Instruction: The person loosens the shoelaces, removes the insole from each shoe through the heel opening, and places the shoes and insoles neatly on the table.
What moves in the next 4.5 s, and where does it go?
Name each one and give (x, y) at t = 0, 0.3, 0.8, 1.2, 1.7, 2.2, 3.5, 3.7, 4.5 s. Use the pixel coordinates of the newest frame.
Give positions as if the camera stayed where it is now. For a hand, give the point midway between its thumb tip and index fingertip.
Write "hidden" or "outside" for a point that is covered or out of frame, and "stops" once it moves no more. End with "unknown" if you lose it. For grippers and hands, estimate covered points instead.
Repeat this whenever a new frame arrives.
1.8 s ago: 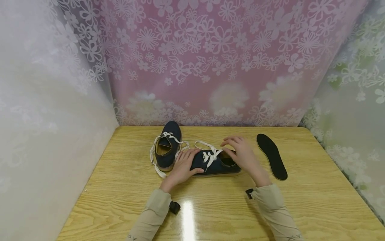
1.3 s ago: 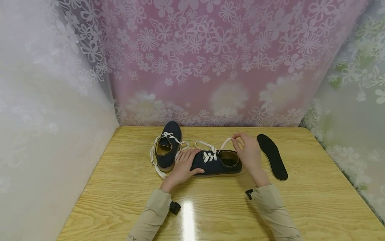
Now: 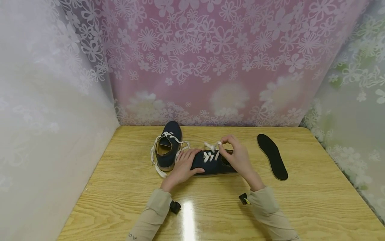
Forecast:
white shoelace: (215, 151) (219, 150) (219, 160) (217, 158) (218, 152) (217, 163) (222, 156) (219, 160) (214, 161)
right hand: (223, 146) (231, 139) (223, 157) (224, 152) (225, 147) (221, 151) (237, 140) (232, 144) (219, 156)

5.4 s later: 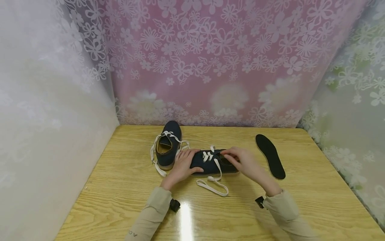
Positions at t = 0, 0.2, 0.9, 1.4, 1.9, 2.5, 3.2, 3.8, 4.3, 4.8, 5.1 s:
black insole: hidden hidden hidden hidden hidden hidden (227, 158) (233, 154) stops
right hand: (226, 155) (227, 151) (226, 153) (224, 157) (224, 157) (225, 157) (223, 158) (236, 147) (235, 154) (230, 163) (233, 163)

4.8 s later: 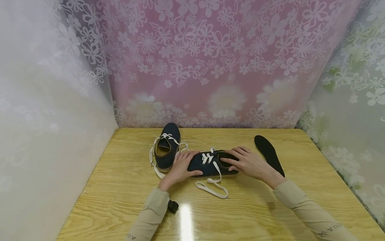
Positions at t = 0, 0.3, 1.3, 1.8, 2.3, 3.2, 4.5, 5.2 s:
black insole: (233, 159) (233, 158) (237, 156) (243, 156) (250, 155) (266, 148) (250, 157) (250, 157)
right hand: (229, 164) (231, 164) (231, 165) (238, 163) (246, 158) (260, 145) (246, 152) (223, 144)

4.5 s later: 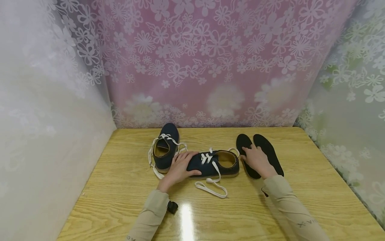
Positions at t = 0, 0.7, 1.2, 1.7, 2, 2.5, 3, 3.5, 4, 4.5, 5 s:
navy sneaker with white laces: (206, 165) (206, 166) (206, 166) (207, 170) (210, 173) (215, 177) (215, 175) (210, 174) stops
left hand: (204, 162) (208, 165) (218, 191) (209, 191) (207, 190) (209, 189) (205, 180) (199, 172) (198, 163) (201, 167) (203, 165)
right hand: (245, 151) (222, 143) (214, 148) (218, 153) (221, 157) (229, 163) (228, 168) (226, 172) (225, 180) (228, 179) (225, 164)

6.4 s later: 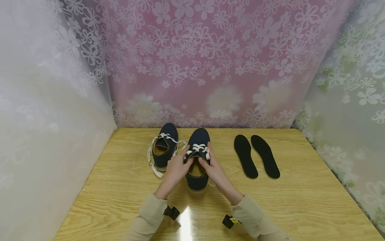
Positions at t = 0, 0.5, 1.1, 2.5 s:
navy sneaker with white laces: (198, 159) (161, 146) (129, 167) (143, 149)
white shoelace: (199, 149) (161, 138) (129, 158) (143, 139)
left hand: (195, 151) (157, 141) (125, 162) (141, 142)
right hand: (208, 149) (170, 138) (138, 156) (169, 141)

